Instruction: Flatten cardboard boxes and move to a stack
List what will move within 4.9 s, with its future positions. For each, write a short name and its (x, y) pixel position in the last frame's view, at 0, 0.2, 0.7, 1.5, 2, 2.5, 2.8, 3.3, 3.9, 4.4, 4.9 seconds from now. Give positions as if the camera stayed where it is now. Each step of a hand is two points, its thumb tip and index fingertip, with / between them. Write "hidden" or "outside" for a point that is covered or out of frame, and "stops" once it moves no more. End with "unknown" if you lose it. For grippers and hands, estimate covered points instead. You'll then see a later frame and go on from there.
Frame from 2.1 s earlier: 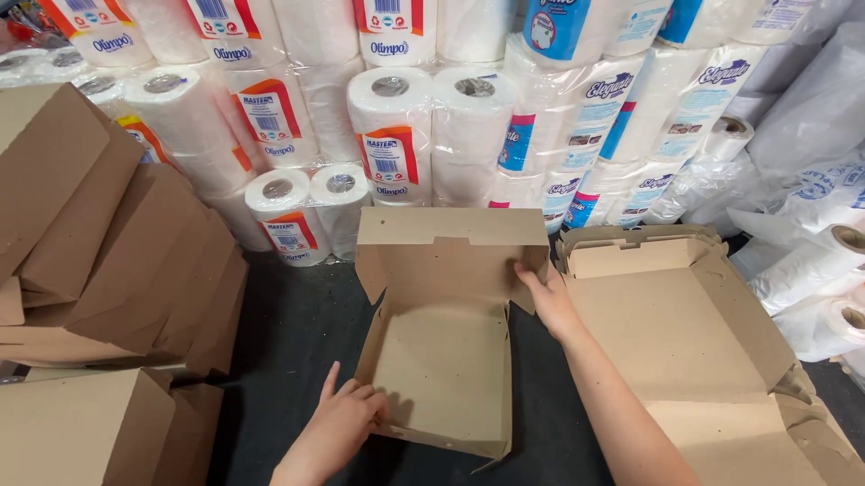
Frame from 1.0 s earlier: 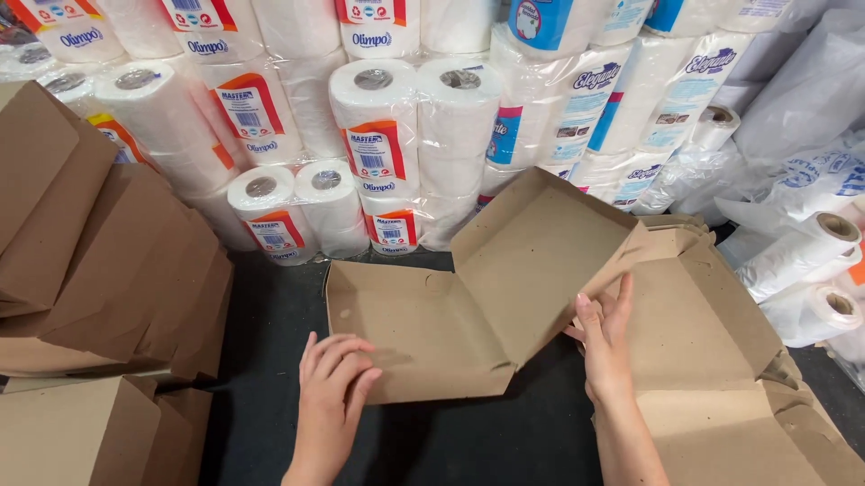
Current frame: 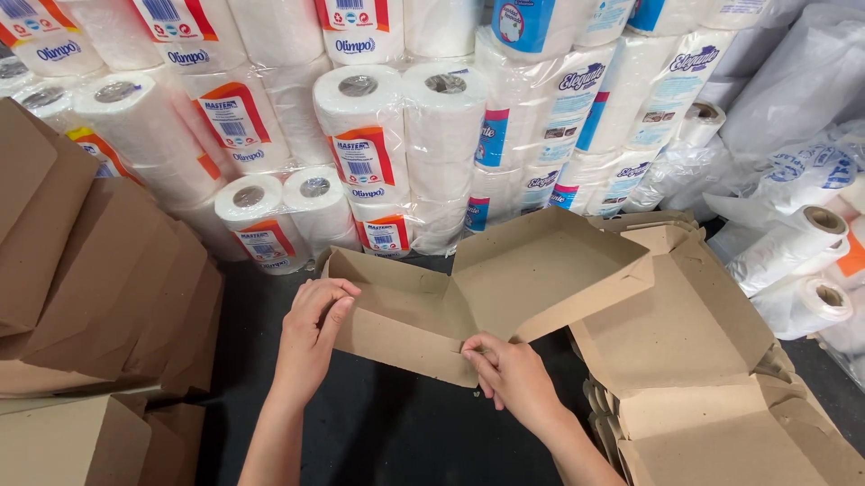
brown cardboard pizza box: (470, 304) (468, 306) (474, 301) (476, 301) (442, 316) (376, 330) (367, 338) (369, 333) (370, 335) (361, 333) (362, 335)
left hand: (346, 297)/(352, 314) (341, 298)/(352, 309) (402, 317)/(386, 322) (433, 326)/(420, 333) (396, 384)/(382, 392) (318, 402)/(307, 403) (410, 427)/(405, 409) (428, 392)/(436, 388) (429, 393)/(437, 388) (455, 378)/(465, 383) (461, 383)/(480, 365)
right hand: (467, 354)/(466, 366) (474, 350)/(471, 360) (469, 341)/(464, 353) (500, 345)/(495, 351) (555, 327)/(561, 301) (483, 373)/(481, 376) (469, 383)/(468, 385) (536, 374)/(524, 362) (511, 375)/(503, 373) (497, 370)/(492, 369) (524, 360)/(516, 359)

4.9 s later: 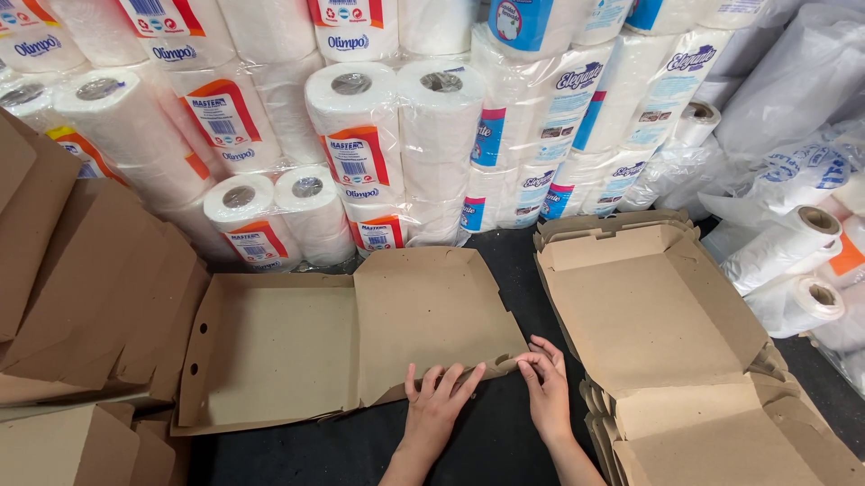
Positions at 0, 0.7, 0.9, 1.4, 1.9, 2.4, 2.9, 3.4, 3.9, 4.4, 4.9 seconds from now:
brown cardboard pizza box: (358, 337) (367, 339) (377, 334) (405, 336) (401, 317) (389, 284) (371, 323) (365, 328) stops
left hand: (460, 385)/(479, 367) (473, 384)/(468, 373) (422, 302)/(419, 289) (426, 243)/(438, 243) (337, 204)/(361, 201) (156, 340)/(237, 288) (263, 435)/(281, 397) (360, 405)/(379, 400) (355, 401)/(381, 394) (361, 394)/(379, 394) (378, 405)/(385, 403)
right hand: (523, 361)/(515, 361) (539, 367)/(533, 319) (553, 366)/(544, 316) (591, 333)/(567, 298) (625, 329)/(608, 307) (516, 380)/(495, 364) (457, 405)/(450, 379) (461, 390)/(450, 384) (460, 387)/(452, 382) (478, 379)/(483, 366) (484, 374)/(490, 374)

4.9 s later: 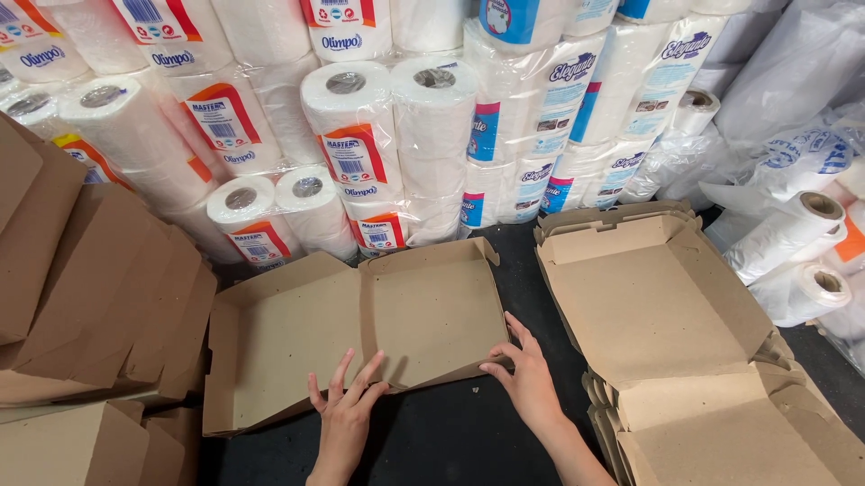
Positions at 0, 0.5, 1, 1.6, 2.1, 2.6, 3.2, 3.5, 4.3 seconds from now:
brown cardboard pizza box: (364, 324) (356, 330) (416, 317) (459, 308) (457, 307) (458, 306) (458, 308) (427, 332) (406, 345)
left hand: (379, 398)/(386, 396) (360, 406)/(376, 402) (373, 403)/(376, 395) (425, 382)/(429, 385) (321, 409)/(331, 397) (332, 401)/(345, 390) (275, 403)/(306, 394) (208, 409)/(258, 392) (193, 428)/(220, 411)
right hand: (485, 366)/(490, 366) (491, 360)/(498, 361) (564, 352)/(573, 354) (514, 364)/(514, 341) (416, 384)/(397, 386) (417, 376)/(394, 378) (413, 377)/(397, 384) (374, 452)/(357, 432) (451, 409)/(471, 355)

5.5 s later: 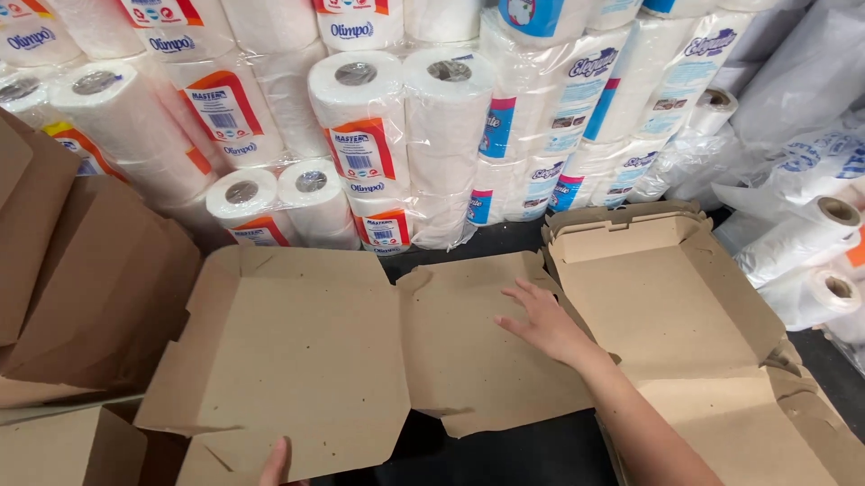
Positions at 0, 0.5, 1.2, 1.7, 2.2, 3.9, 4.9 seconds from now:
brown cardboard pizza box: (403, 344) (383, 353) (600, 363) (716, 386) (701, 380) stops
brown cardboard pizza box: (54, 455) hidden hidden hidden hidden hidden outside
right hand: (495, 318)/(501, 291) (542, 387)/(563, 341) outside outside outside (472, 443)/(468, 406) outside/(413, 455)

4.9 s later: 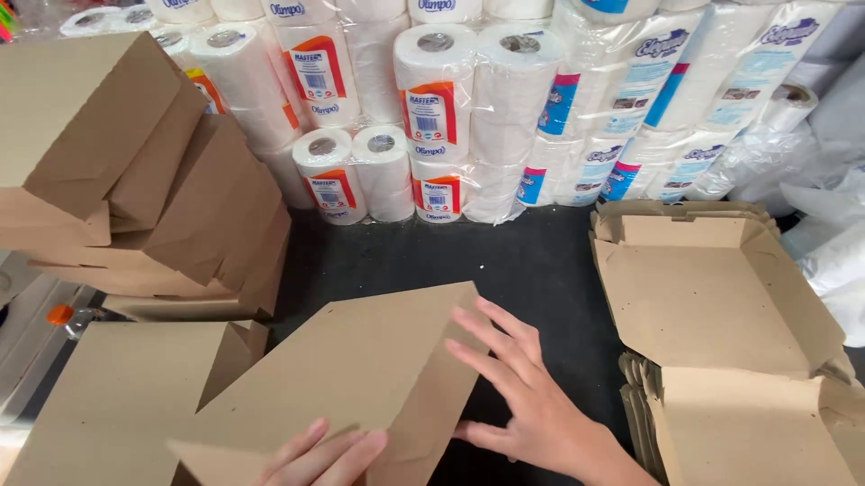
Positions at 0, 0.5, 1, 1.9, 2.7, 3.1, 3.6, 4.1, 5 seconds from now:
brown cardboard pizza box: (345, 398) (463, 241) (466, 227) (469, 235) (472, 233) (468, 224) (468, 221) (465, 225) (466, 238)
left hand: (366, 464)/(376, 438) (445, 337)/(444, 293) (473, 279)/(473, 236) (483, 274)/(481, 226) (489, 284)/(483, 237) (481, 294)/(479, 256) (478, 294)/(481, 268) (518, 291)/(519, 249) (513, 306)/(515, 262)
right hand: (444, 429)/(449, 345) (531, 269)/(542, 220) (515, 251)/(525, 216) (577, 217)/(561, 181) (564, 214)/(532, 189) (544, 192)/(537, 160) (546, 230)/(535, 226) (539, 258)/(534, 252) (552, 255)/(545, 266)

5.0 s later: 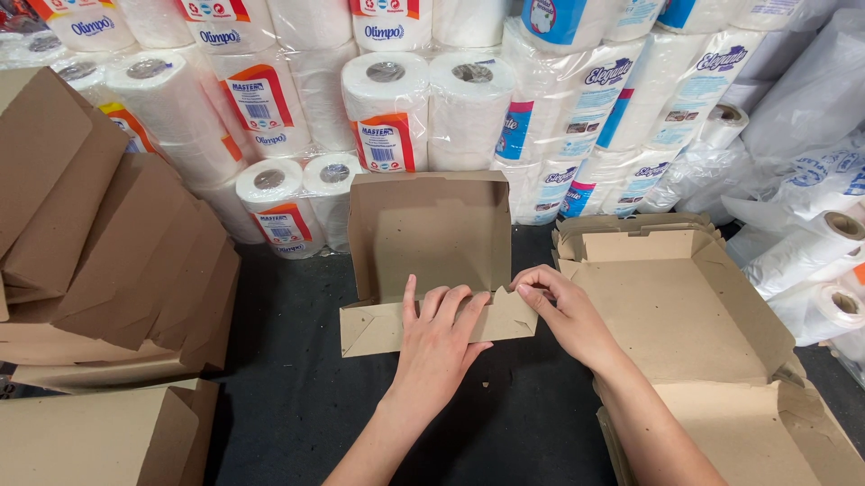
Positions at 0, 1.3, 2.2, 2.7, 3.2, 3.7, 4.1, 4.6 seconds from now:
brown cardboard pizza box: (432, 274) (434, 276) (432, 277) (433, 276) (435, 296) (451, 307) (501, 299) (484, 294)
left hand: (486, 342)/(485, 297) (370, 300)/(373, 294) (339, 300)/(354, 306) (409, 347)/(403, 286) (416, 380)/(422, 350) (385, 423)/(381, 429) (425, 392)/(423, 362) (433, 404)/(435, 371)
right hand: (522, 286)/(516, 297) (515, 336)/(547, 312) (512, 345)/(543, 316) (513, 340)/(539, 315) (498, 254)/(517, 225) (542, 247)/(552, 250) (612, 299)/(623, 277) (572, 326)/(583, 309)

